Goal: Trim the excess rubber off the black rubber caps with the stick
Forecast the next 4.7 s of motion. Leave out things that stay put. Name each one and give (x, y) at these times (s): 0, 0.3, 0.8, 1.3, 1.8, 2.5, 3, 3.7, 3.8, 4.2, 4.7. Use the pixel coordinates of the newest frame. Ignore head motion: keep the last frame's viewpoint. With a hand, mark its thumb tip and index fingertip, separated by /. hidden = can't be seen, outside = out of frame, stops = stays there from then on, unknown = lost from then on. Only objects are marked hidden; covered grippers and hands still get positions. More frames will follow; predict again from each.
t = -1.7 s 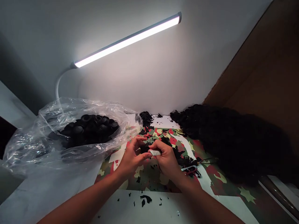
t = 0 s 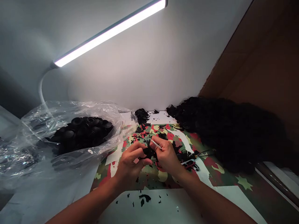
white trimming stick: (156, 145) (157, 143) (185, 143) (148, 161) (178, 128) (177, 138) (170, 163) (163, 170) (161, 169) (158, 163) (172, 141)
black rubber cap: (148, 152) (148, 156) (145, 150) (145, 154) (151, 162) (143, 150) (141, 145) (141, 146) (141, 145) (144, 147) (147, 156)
left hand: (154, 164)/(146, 170) (147, 159)/(142, 164) (147, 152)/(142, 144) (150, 159)/(151, 154) (152, 163)/(152, 160) (149, 156)/(147, 147) (145, 149)/(138, 144) (146, 150)/(139, 145) (145, 150)/(139, 145) (147, 151)/(140, 149) (151, 162)/(143, 155)
right hand: (156, 138)/(162, 147) (152, 139)/(155, 143) (168, 134)/(158, 144) (155, 153)/(152, 159) (164, 135)/(165, 139) (162, 137)/(153, 144) (151, 150)/(152, 153) (150, 149)/(146, 152) (150, 147)/(145, 149) (152, 144)/(147, 147) (164, 137)/(164, 142)

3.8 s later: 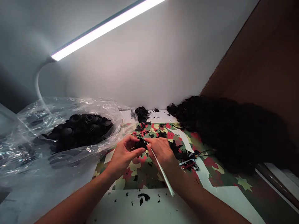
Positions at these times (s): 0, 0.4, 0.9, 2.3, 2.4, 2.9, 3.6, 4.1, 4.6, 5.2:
white trimming stick: (161, 169) (158, 163) (172, 141) (163, 170) (165, 153) (179, 161) (170, 172) (181, 155) (175, 166) (174, 168)
black rubber cap: (141, 144) (144, 146) (147, 155) (143, 151) (146, 154) (141, 145) (140, 146) (140, 145) (139, 146) (139, 147)
left hand: (145, 149)/(138, 144) (147, 150)/(139, 148) (151, 161)/(143, 155) (148, 153)/(143, 152) (149, 155)/(145, 152) (142, 147)/(137, 142) (143, 149)/(137, 146) (140, 144)/(140, 137) (142, 147)/(137, 143) (144, 148)/(139, 145)
right hand: (150, 146)/(145, 148) (153, 144)/(147, 146) (164, 136)/(164, 141) (152, 147)/(148, 150) (155, 143)/(153, 148) (154, 148)/(156, 155) (151, 149)/(148, 151) (159, 141)/(160, 148) (151, 151)/(152, 157) (151, 152)/(150, 155)

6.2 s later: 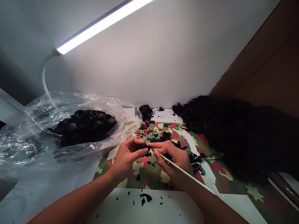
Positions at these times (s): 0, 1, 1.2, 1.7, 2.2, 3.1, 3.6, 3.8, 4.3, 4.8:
white trimming stick: (182, 171) (182, 156) (192, 159) (164, 169) (163, 170) (167, 155) (155, 167) (172, 151) (167, 171) (164, 171)
black rubber cap: (143, 148) (146, 146) (146, 147) (148, 150) (145, 150) (149, 157) (145, 156) (150, 160) (146, 153) (145, 151)
left hand: (148, 150)/(143, 146) (148, 147)/(144, 140) (147, 145)/(150, 137) (154, 160)/(152, 145) (151, 153)/(148, 147) (158, 163)/(150, 160) (155, 163)/(149, 162) (156, 164)/(151, 162) (152, 156)/(147, 154) (151, 153)/(146, 152)
right hand: (156, 153)/(156, 159) (158, 142)/(158, 148) (166, 138)/(164, 141) (149, 151)/(152, 151) (150, 150)/(150, 150) (162, 139)/(160, 139) (153, 153)/(151, 157) (166, 137)/(167, 143) (156, 148)/(152, 148) (156, 152)/(150, 150)

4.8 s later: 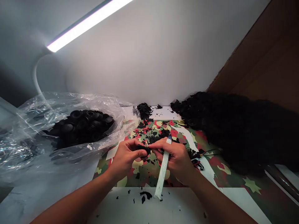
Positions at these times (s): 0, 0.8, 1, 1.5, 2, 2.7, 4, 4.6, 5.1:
white trimming stick: (164, 169) (170, 164) (175, 174) (185, 161) (183, 162) (173, 168) (179, 166) (187, 162) (163, 168)
left hand: (149, 151)/(145, 150) (150, 152)/(145, 150) (150, 153)/(144, 149) (147, 148)/(142, 147) (148, 149)/(143, 147) (150, 153)/(144, 150) (152, 157)/(147, 154) (150, 155)/(146, 149) (154, 160)/(151, 142)
right hand: (154, 150)/(148, 148) (157, 142)/(156, 145) (159, 143)/(153, 142) (154, 147)/(156, 151) (154, 149)/(154, 154) (155, 146)/(150, 147) (154, 146)/(153, 153) (160, 139)/(153, 146) (151, 146)/(152, 150)

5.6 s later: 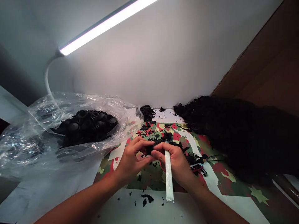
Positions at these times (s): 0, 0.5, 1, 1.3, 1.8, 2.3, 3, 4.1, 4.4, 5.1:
white trimming stick: (169, 174) (189, 157) (197, 161) (185, 169) (183, 168) (185, 159) (183, 176) (184, 162) (181, 160) (188, 166)
left hand: (155, 156)/(155, 145) (154, 155)/(152, 148) (153, 155)/(150, 157) (155, 158)/(151, 161) (155, 160)/(150, 162) (152, 158)/(150, 158) (153, 158)/(149, 160) (152, 155)/(149, 155) (152, 154)/(150, 154) (153, 153)/(151, 152)
right hand: (152, 150)/(154, 155) (157, 145)/(168, 159) (165, 142)/(157, 142) (153, 156)/(155, 161) (153, 157)/(152, 163) (156, 153)/(157, 159) (154, 155)/(152, 160) (155, 154)/(157, 161) (157, 148)/(157, 154) (156, 155)/(159, 161)

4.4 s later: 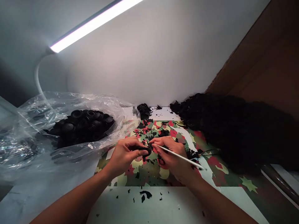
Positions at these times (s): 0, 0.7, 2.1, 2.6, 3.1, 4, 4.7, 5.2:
white trimming stick: (178, 156) (184, 161) (185, 157) (181, 153) (175, 148) (217, 144) (182, 143) (175, 149)
black rubber cap: hidden hidden hidden hidden hidden (181, 108) (156, 130) (154, 136)
left hand: (149, 151)/(147, 151) (150, 150)/(148, 149) (148, 150)/(148, 148) (154, 158)/(154, 154) (93, 107)/(90, 108) (183, 104)/(181, 103) (154, 129)/(150, 127) (158, 138)/(149, 136)
right hand: (154, 145)/(154, 151) (154, 152)/(156, 158) (155, 151)/(157, 157) (158, 142)/(156, 146) (158, 142)/(159, 146) (205, 122)/(198, 119) (164, 133)/(163, 138) (159, 138)/(159, 143)

